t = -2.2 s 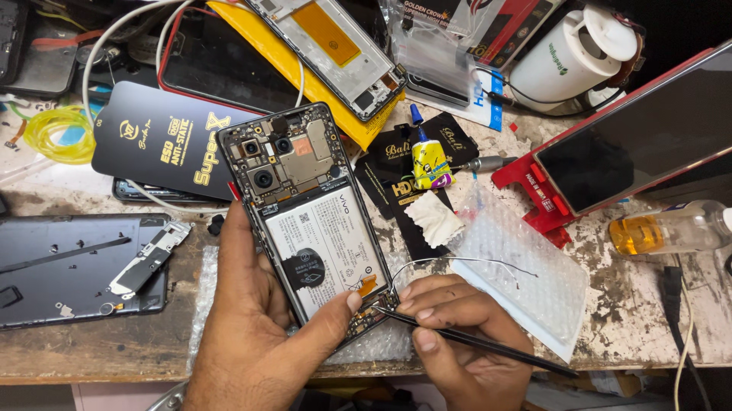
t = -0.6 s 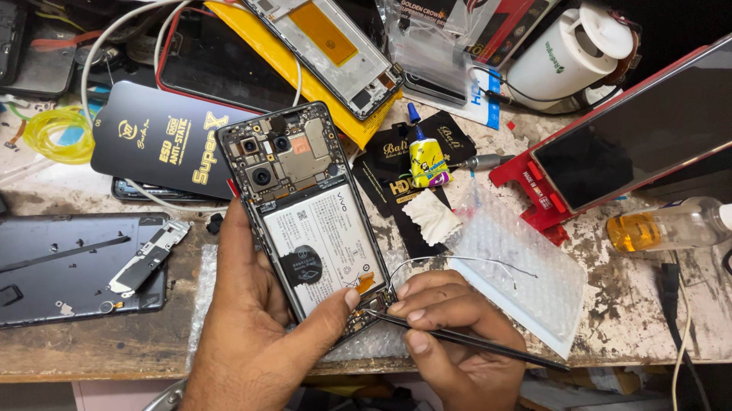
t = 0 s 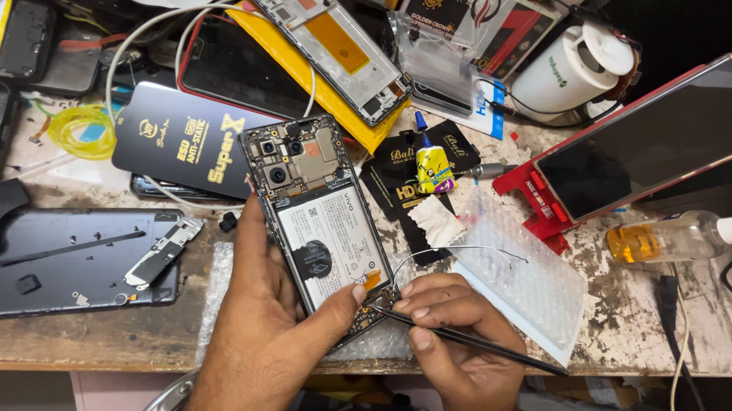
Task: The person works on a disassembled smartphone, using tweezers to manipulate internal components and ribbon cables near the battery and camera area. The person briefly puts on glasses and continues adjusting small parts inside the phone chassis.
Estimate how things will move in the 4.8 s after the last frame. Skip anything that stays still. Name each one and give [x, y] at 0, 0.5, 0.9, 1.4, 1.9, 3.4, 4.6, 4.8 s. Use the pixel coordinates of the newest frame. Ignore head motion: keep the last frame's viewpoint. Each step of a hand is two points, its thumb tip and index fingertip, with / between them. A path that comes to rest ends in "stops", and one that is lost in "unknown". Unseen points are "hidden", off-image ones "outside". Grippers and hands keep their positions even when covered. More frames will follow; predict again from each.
opened Vivo smartphone with exposed battery: [319, 231] [316, 236] [317, 233] [317, 228] [313, 228] [318, 232] [311, 244] [311, 245]
black ESD tweezers: [469, 339] [463, 352] [478, 341] [467, 329] [468, 330] [457, 313] [401, 353] [399, 353]
left hand: [353, 294]/[271, 177] [350, 294]/[278, 179] [350, 294]/[278, 179] [361, 303]/[273, 173] [348, 297]/[260, 173] [359, 305]/[277, 174] [337, 297]/[279, 179] [339, 299]/[281, 177]
right hand: [415, 328]/[425, 318] [405, 330]/[417, 322] [425, 325]/[439, 317] [426, 320]/[442, 302] [432, 323]/[443, 300] [401, 319]/[422, 283] [380, 361]/[370, 346] [375, 360]/[365, 351]

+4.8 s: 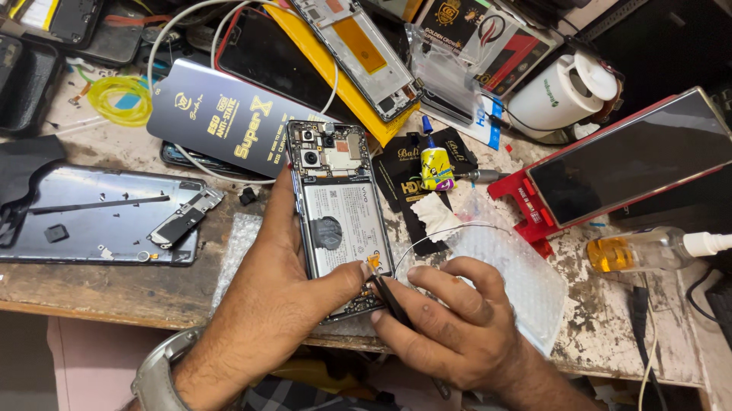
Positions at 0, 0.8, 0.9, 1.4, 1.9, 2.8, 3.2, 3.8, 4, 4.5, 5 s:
opened Vivo smartphone with exposed battery: [340, 218] [344, 216] [342, 219] [343, 218] [343, 220] [344, 220] [344, 224] [341, 214] [337, 210] [357, 204] [445, 200]
black ESD tweezers: [409, 325] [412, 329] [410, 326] [411, 327] [416, 329] [414, 338] [402, 344] [463, 363] [510, 358] [510, 290] [596, 266]
left hand: [361, 268]/[317, 155] [361, 272]/[319, 156] [363, 272]/[319, 155] [365, 271]/[320, 152] [365, 271]/[322, 153] [364, 271]/[321, 154] [361, 278]/[320, 161] [362, 274]/[306, 150] [369, 279]/[295, 160] [389, 278]/[336, 177] [379, 298]/[384, 233]
right hand: [387, 331]/[379, 320] [393, 322]/[386, 311] [393, 323]/[385, 313] [394, 326]/[389, 315] [394, 327]/[392, 314] [395, 342]/[389, 321] [388, 342]/[380, 323] [383, 323]/[417, 317] [403, 320]/[458, 293] [422, 274]/[454, 248] [520, 252]/[543, 234]

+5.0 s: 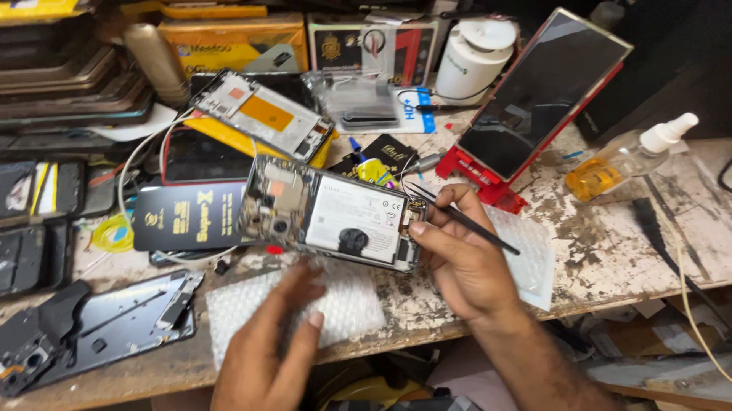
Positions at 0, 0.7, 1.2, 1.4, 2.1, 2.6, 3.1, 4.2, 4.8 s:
opened Vivo smartphone with exposed battery: [333, 215] [333, 339] [308, 377] [314, 387] [337, 408] [334, 408] [332, 409] outside outside
black ESD tweezers: [460, 218] [437, 215] [396, 275] [372, 284] [344, 286] stops
left hand: [307, 319]/[294, 263] [264, 314]/[304, 309] [287, 403]/[285, 349] [297, 407]/[292, 357] outside/[318, 373] outside/[318, 373] outside/[318, 373] [307, 391]/[317, 377] [300, 381]/[314, 385]
right hand: [419, 228]/[438, 203] [404, 262]/[403, 222] [391, 285]/[373, 268] [383, 295]/[356, 279] [344, 333]/[333, 290] [328, 357]/[318, 318] [327, 353]/[317, 326] [320, 380]/[316, 348] [314, 375]/[313, 344]

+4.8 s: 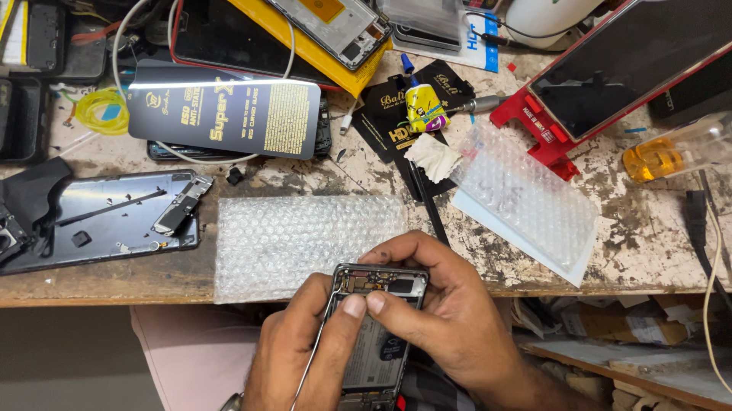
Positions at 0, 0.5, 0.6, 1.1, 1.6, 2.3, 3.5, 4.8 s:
opened Vivo smartphone with exposed battery: [371, 348] [340, 322] [332, 312] [328, 295] [324, 282] [322, 287] [332, 292] [329, 293]
black ESD tweezers: [433, 218] [433, 218] [427, 218] [474, 210] [440, 218] [457, 245] [410, 255] [395, 248]
left hand: [349, 304]/[358, 309] [317, 269]/[337, 272] [313, 254]/[330, 257] [314, 239]/[313, 236] [304, 276]/[317, 219] [301, 286]/[313, 224] [320, 260]/[314, 222] [323, 244]/[320, 233]
right hand: [371, 300]/[371, 268] [427, 235]/[439, 207] [421, 245]/[433, 207] [480, 213]/[468, 168] [438, 233]/[452, 210] [438, 241]/[435, 218] [375, 263]/[388, 244] [372, 257]/[382, 242]

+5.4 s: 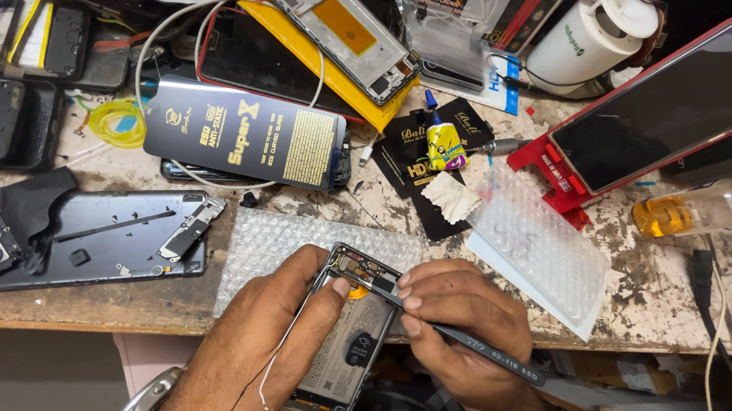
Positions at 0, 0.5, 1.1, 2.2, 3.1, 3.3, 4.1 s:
black ESD tweezers: [441, 328] [444, 321] [444, 319] [445, 318] [451, 311] [456, 320] [459, 320]
left hand: [335, 292]/[332, 276] [336, 292]/[334, 291] [337, 290]/[335, 291] [337, 291]/[334, 286] [333, 296]/[338, 272] [331, 319]/[336, 277] [338, 293]/[337, 284]
right hand: [400, 314]/[412, 304] [410, 313]/[422, 306] [407, 312]/[420, 304] [407, 309]/[419, 302] [420, 317]/[429, 294] [419, 332]/[428, 301] [412, 325]/[416, 297]

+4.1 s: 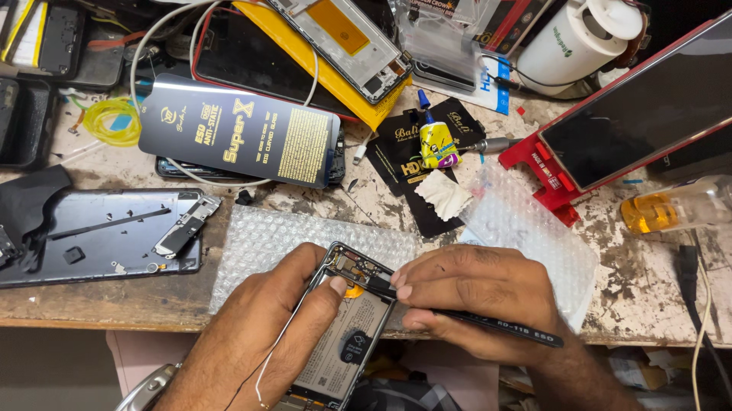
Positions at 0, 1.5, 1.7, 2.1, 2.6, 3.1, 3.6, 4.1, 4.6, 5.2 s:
opened Vivo smartphone with exposed battery: [336, 340] [334, 338] [334, 338] [336, 337] [333, 338] [334, 340] [332, 343] [348, 343] [352, 344] [344, 342]
black ESD tweezers: [453, 313] [433, 309] [439, 306] [438, 308] [437, 310] [438, 312] [434, 315] [485, 316] [441, 299] [424, 287]
left hand: [334, 288]/[333, 281] [315, 330]/[333, 275] [320, 319]/[332, 266] [325, 324]/[336, 271] [330, 288]/[329, 283] [325, 292]/[327, 286] [319, 303]/[322, 269] [334, 311]/[331, 267] [341, 309]/[343, 281] [344, 300]/[336, 288]
right hand: [407, 319]/[411, 291] [396, 307]/[409, 293] [405, 306]/[416, 292] [401, 307]/[414, 293] [400, 305]/[413, 295] [401, 310]/[412, 296] [397, 313]/[411, 299] [441, 306]/[444, 287] [381, 310]/[400, 266] [377, 294]/[389, 259]

